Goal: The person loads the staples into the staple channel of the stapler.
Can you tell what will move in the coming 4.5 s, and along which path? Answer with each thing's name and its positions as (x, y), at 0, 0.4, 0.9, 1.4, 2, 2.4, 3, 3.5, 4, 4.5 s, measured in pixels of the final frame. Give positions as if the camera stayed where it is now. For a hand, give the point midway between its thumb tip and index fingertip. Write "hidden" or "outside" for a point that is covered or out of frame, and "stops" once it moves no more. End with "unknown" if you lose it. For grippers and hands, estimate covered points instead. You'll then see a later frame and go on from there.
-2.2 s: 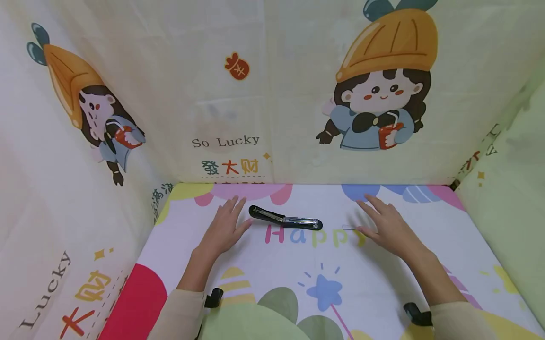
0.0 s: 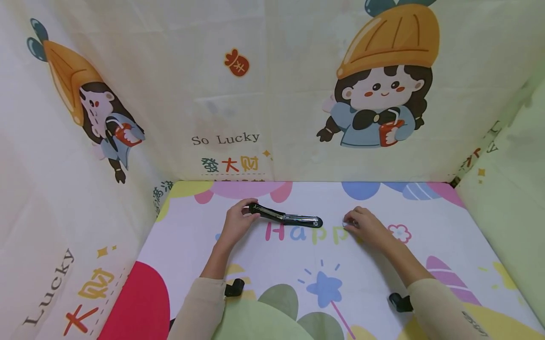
small silver strip of staples: (347, 224) (348, 224) (339, 219) (323, 216) (306, 215) (297, 215) (291, 216) stops
right hand: (346, 227) (346, 227) (340, 222) (322, 218) (305, 217) (297, 218) (294, 220) stops

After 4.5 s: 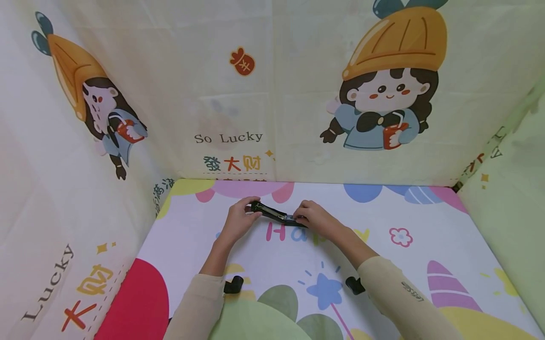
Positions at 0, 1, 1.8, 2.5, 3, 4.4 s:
right hand: (295, 222) (295, 224) (303, 225) (310, 225) (312, 226) (320, 226)

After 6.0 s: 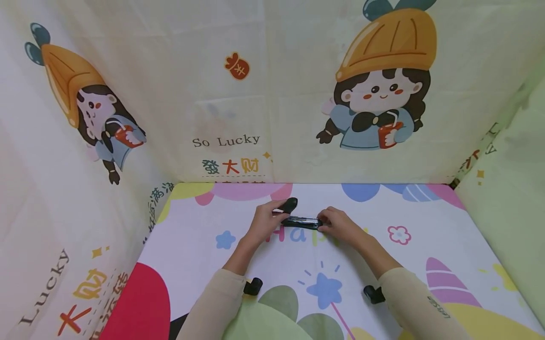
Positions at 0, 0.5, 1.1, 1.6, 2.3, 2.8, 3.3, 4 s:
black stapler: (295, 216) (301, 216) (305, 218) stops
left hand: (289, 209) (299, 212) (304, 216) (305, 218) (306, 219) (306, 219) (305, 219) (294, 208)
right hand: (318, 226) (319, 226) (320, 227) (319, 226) (319, 227) (320, 227) (319, 227) (327, 218)

